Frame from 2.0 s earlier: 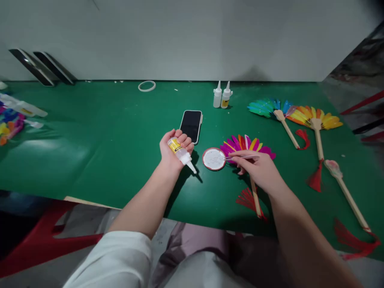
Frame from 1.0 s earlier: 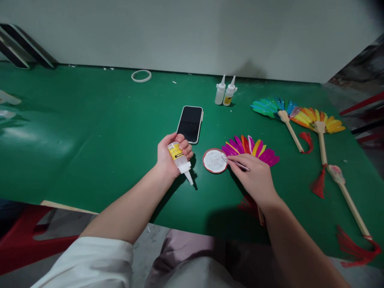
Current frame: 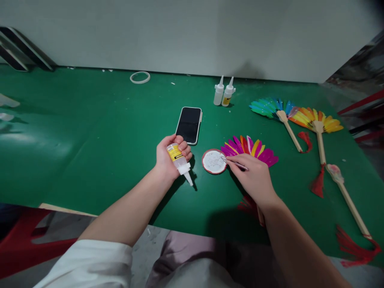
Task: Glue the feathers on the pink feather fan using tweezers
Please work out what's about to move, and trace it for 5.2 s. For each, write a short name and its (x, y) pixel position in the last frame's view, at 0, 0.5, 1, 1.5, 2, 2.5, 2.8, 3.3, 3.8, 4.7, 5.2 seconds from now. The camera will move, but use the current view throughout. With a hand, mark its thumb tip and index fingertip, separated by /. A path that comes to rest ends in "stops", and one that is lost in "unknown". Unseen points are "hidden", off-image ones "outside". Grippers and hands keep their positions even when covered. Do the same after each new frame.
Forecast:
glue bottle with yellow label: (179, 160) (179, 160) (179, 160) (178, 148) (221, 107) (223, 108) (225, 108) (227, 109) (227, 112) (230, 115) (230, 115)
pink metal tweezers: (235, 163) (234, 163) (234, 163) (248, 164) (361, 203) (366, 210) (365, 209) (372, 211) (373, 206) (343, 188) (350, 194)
left hand: (178, 136)/(176, 144) (178, 136)/(176, 144) (179, 136)/(176, 144) (174, 120)/(171, 130) (216, 45)/(217, 66) (215, 48)/(223, 68) (219, 49)/(226, 66) (222, 45)/(229, 69) (224, 52)/(226, 72) (232, 44)/(232, 67) (229, 47)/(229, 70)
right hand: (229, 162)/(225, 161) (228, 162)/(224, 160) (228, 162)/(224, 160) (238, 163)/(234, 159) (314, 188)/(332, 183) (313, 191)/(328, 189) (310, 189)/(327, 188) (316, 190)/(333, 190) (317, 187)/(339, 184) (310, 179)/(323, 173) (317, 185)/(326, 179)

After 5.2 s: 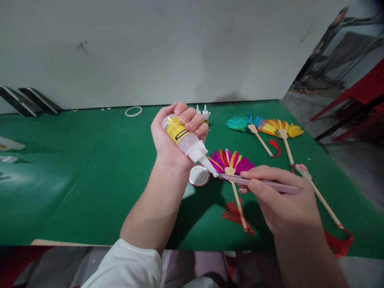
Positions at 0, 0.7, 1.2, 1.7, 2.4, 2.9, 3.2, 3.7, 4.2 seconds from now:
glue bottle with yellow label: (186, 140) (167, 126) (170, 126) (173, 127) stops
pink metal tweezers: (259, 183) (285, 159) (265, 168) stops
left hand: (177, 102)/(175, 117) (157, 113)/(158, 116) (162, 113)/(161, 116) (166, 111)/(164, 117) (167, 110)/(165, 116) stops
right hand: (245, 180)/(245, 175) (277, 158)/(274, 155) (258, 168)/(254, 168) (258, 170)/(253, 168) (261, 171)/(256, 168) (258, 171)/(253, 168) stops

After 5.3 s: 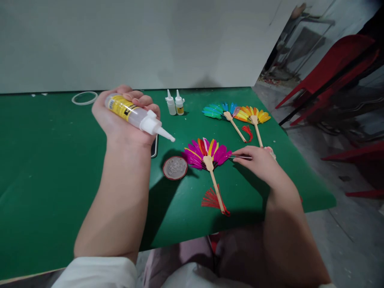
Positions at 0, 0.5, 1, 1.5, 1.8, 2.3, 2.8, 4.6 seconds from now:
glue bottle with yellow label: (136, 114) (141, 116) hidden hidden hidden hidden (86, 100) (62, 84)
pink metal tweezers: (241, 157) (241, 157) (240, 156) (240, 155) (242, 156) (250, 151) (246, 146) (189, 158)
left hand: (122, 91)/(121, 99) (130, 88)/(129, 98) (225, 156)/(225, 158) (224, 157)/(225, 159) (223, 157)/(225, 159) (220, 150)/(223, 152) (29, 58)/(53, 41) (5, 70)/(5, 58)
right hand: (235, 159)/(231, 156) (235, 159)/(231, 156) (235, 158)/(232, 155) (235, 158)/(231, 155) (237, 158)/(233, 155) (245, 152)/(240, 149) (238, 147)/(239, 142) (182, 161)/(180, 159)

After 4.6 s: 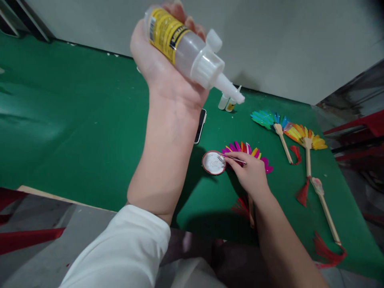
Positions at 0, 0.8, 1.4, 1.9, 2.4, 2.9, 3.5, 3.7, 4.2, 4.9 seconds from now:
glue bottle with yellow label: (186, 50) (194, 53) (221, 83) (227, 94) (237, 100) (238, 101) (237, 100) (225, 90) (213, 88) (229, 106)
pink metal tweezers: (235, 158) (233, 161) (238, 161) (275, 161) (297, 164) (298, 165) (301, 165) (301, 162) (344, 161) (289, 166)
left hand: (151, 24)/(173, 10) (158, 24)/(176, 12) (220, 23)/(224, 46) (228, 42)/(230, 64) (238, 51)/(238, 69) (238, 48)/(241, 68) (240, 48)/(240, 68) (225, 36)/(226, 55) (200, 62)/(209, 66) (230, 79)/(230, 85)
right hand: (227, 158)/(224, 156) (226, 161)/(223, 159) (232, 160)/(229, 158) (263, 159)/(264, 154) (286, 161)/(288, 155) (287, 161)/(289, 156) (292, 160)/(292, 155) (290, 159)/(290, 154) (334, 154)/(331, 150) (281, 166)/(277, 166)

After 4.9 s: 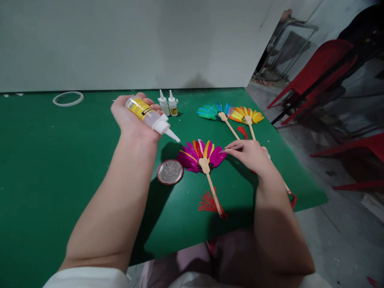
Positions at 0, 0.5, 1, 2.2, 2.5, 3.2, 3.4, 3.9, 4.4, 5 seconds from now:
glue bottle with yellow label: (150, 117) (151, 117) (157, 119) hidden hidden hidden hidden (182, 132) (169, 129) (177, 139)
left hand: (136, 92)/(135, 99) (136, 92)/(136, 99) (148, 91)/(146, 100) (216, 156)/(217, 154) (218, 156)/(215, 157) (218, 158)/(215, 158) (217, 154)/(216, 154) (184, 95)/(202, 97) (131, 92)/(166, 111) (163, 111)/(172, 115)

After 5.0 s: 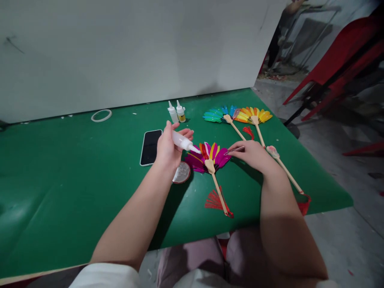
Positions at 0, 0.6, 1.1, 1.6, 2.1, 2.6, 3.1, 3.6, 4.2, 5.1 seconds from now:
glue bottle with yellow label: (183, 142) (214, 130) (220, 144) (223, 147) stops
left hand: (170, 120)/(178, 122) (211, 136)/(212, 123) (222, 155)/(220, 153) (222, 157)/(223, 151) (221, 156)/(222, 150) (221, 158)/(222, 151) (221, 158)/(223, 151) (220, 156)/(223, 149) (220, 158)/(222, 152) (220, 157)/(225, 149)

